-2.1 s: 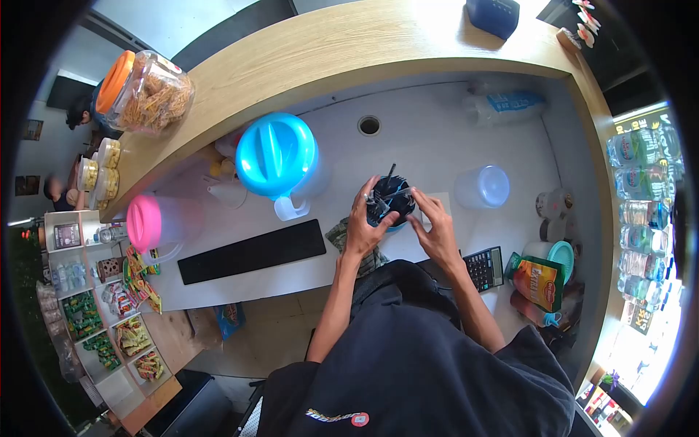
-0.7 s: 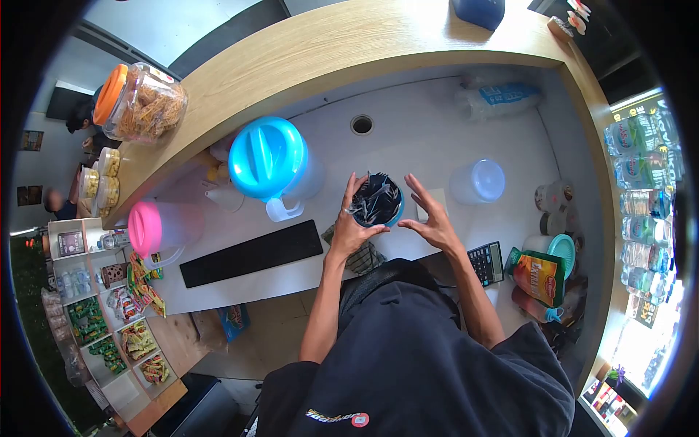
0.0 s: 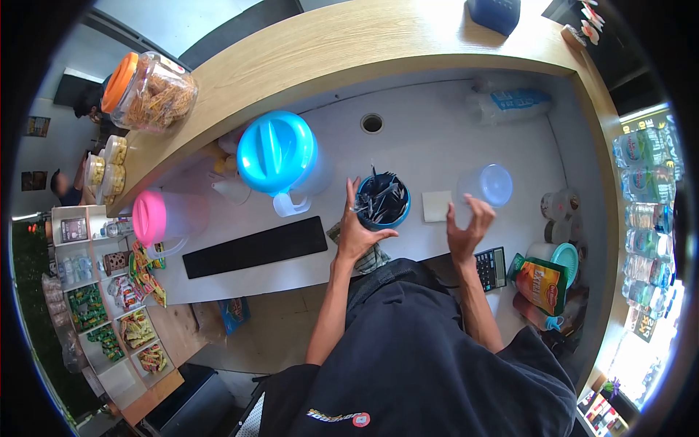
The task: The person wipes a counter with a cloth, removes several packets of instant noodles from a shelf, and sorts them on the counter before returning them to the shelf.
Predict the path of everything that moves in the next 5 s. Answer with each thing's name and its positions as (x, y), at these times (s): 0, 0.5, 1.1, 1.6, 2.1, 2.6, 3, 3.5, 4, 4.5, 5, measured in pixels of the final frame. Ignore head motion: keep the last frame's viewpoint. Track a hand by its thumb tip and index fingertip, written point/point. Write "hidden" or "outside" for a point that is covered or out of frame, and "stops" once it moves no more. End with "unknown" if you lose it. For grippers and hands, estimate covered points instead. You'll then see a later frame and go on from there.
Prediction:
translucent blue dispenser cover: (486, 186) (476, 172) (473, 163) (465, 176) (459, 172) (407, 169) (399, 183) (394, 192) (380, 197) (388, 193) (391, 194)
left hand: (399, 236)/(346, 178) (404, 218)/(367, 165) (396, 232)/(354, 177) (382, 228)/(359, 180) (402, 230)/(362, 171) (407, 220)/(385, 170) (402, 224)/(370, 172) (375, 220)/(362, 179) (394, 229)/(362, 172) (400, 224)/(369, 175) (397, 233)/(364, 179)
right hand: (440, 210)/(470, 190) (459, 189)/(504, 176) (460, 170)/(502, 159) (478, 183)/(501, 176) (479, 181)/(487, 168) (419, 191)/(444, 129) (402, 221)/(429, 144) (399, 227)/(428, 156) (387, 231)/(410, 162) (390, 227)/(409, 160) (392, 229)/(413, 173)

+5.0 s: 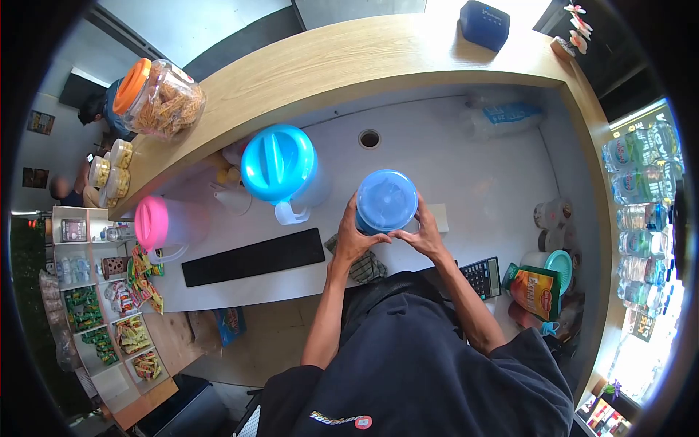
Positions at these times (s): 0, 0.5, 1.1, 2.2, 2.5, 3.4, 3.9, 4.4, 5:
translucent blue dispenser cover: (387, 202) (386, 200) (370, 139) (366, 137) (367, 144) stops
blue straw dispenser base: (384, 220) (384, 216) (375, 174) (372, 167) stops
bunch of black straws: (386, 208) (384, 205) (372, 154) stops
white folded napkin: (437, 217) (437, 217) (437, 217) (437, 217) (435, 216) (420, 198) (363, 122) stops
green checkered cloth: (363, 263) (363, 263) (363, 263) (363, 263) (363, 263) (363, 263) (363, 263) (353, 251) (443, 187)
left hand: (393, 243)/(361, 191) (391, 235)/(365, 197) (384, 177)/(354, 141) (375, 185)/(350, 171) (417, 213)/(408, 207) (406, 203)/(399, 198) (345, 124)/(328, 121) (334, 242)/(322, 238) (344, 254)/(348, 251)
right hand: (388, 238)/(408, 186) (388, 234)/(401, 186) (377, 178)/(386, 131) (405, 173)/(412, 148) (445, 212)/(452, 205) (427, 190)/(426, 187) (375, 112)/(385, 102) (359, 254)/(343, 227) (447, 198)/(444, 173)

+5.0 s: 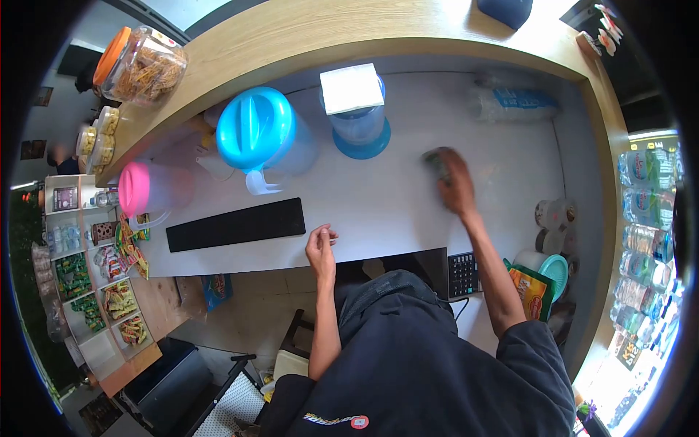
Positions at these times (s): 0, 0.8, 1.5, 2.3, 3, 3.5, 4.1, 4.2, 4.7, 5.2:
green checkered cloth: (439, 167) (354, 233) (330, 260) (372, 225) (402, 200) (387, 211) (216, 274) (200, 274) (157, 273) (171, 274)
left hand: (324, 228)/(329, 226) (277, 302)/(277, 299) (286, 230)/(275, 215) (280, 234)/(276, 219) (297, 272)/(281, 258) (287, 274)/(278, 260) (244, 353)/(250, 348) (244, 355)/(251, 349) (267, 354)/(275, 353) (230, 331)/(238, 330)
right hand: (443, 180)/(442, 152) (358, 227)/(347, 209) (350, 267)/(331, 248) (378, 242)/(367, 222) (394, 212)/(393, 182) (392, 226)/(387, 200) (227, 280)/(208, 270) (208, 280)/(192, 270) (158, 268)/(150, 261) (168, 269)/(166, 264)

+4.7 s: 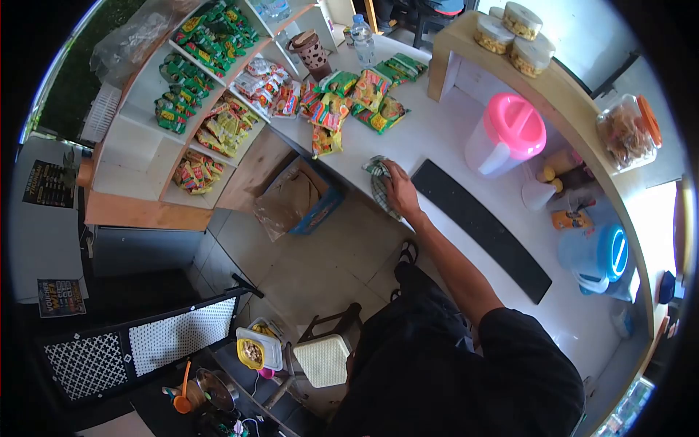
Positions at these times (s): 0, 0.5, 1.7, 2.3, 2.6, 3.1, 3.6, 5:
green checkered cloth: (381, 184) (409, 211) (546, 257) stops
left hand: (357, 345)/(358, 346) (347, 297)/(349, 300) (349, 287)/(350, 287) (318, 282)/(319, 281) (293, 253)/(297, 255) (298, 224)/(301, 225) (201, 194)/(197, 194) (180, 177)/(188, 178)
right hand: (386, 182)/(384, 164) (412, 203)/(408, 192) (504, 242)/(510, 229) (447, 224)/(447, 207) (444, 228)/(444, 205) (442, 199)/(441, 192) (262, 160)/(256, 156) (192, 172)/(198, 165)

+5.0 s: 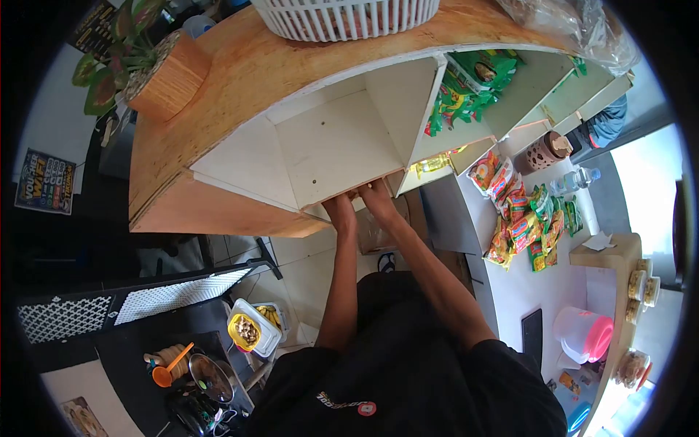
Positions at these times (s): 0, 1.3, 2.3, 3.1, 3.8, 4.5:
bunch of yellow-orange noodle packets: (355, 193) (550, 289) (545, 301) stops
bunch of yellow noodle packets: hidden (358, 183) (358, 183) (358, 183) (350, 187) (347, 200)
left hand: (334, 176)/(335, 173) (552, 292)/(558, 272) (545, 305)/(542, 285) (467, 264)/(471, 268) (320, 187)/(317, 179) (336, 189)/(325, 183)
right hand: (353, 178)/(357, 166) (550, 305)/(557, 300) (550, 313)/(551, 311) (553, 306)/(563, 301) (351, 195)/(353, 172) (345, 187)/(346, 178)

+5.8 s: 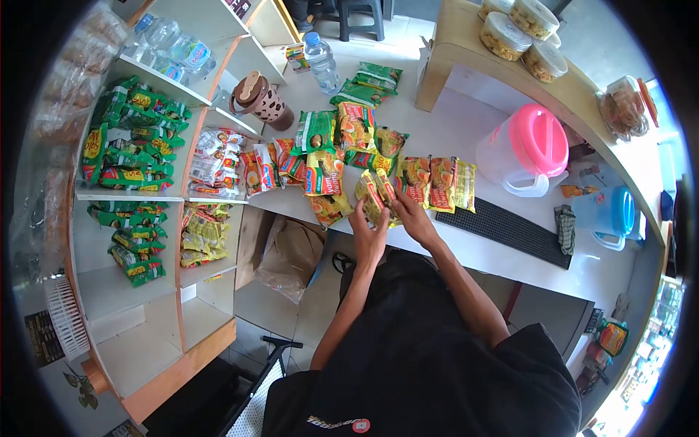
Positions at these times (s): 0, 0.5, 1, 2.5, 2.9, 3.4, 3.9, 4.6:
pair of yellow-red noodle packets: hidden hidden (203, 284) hidden (210, 288) (274, 262) (481, 220) (491, 204)
left hand: (387, 211)/(364, 198) (392, 208)/(372, 191) (373, 224)/(351, 208) (199, 282)/(204, 277) (205, 294)/(207, 289) (275, 275)/(266, 260) (470, 229)/(462, 204) (484, 209)/(472, 191)
right hand: (394, 200)/(394, 185) (408, 192)/(406, 180) (388, 192)/(381, 182) (204, 285)/(201, 274) (209, 295)/(209, 272) (282, 270)/(288, 239) (480, 232)/(493, 215) (494, 214)/(502, 199)

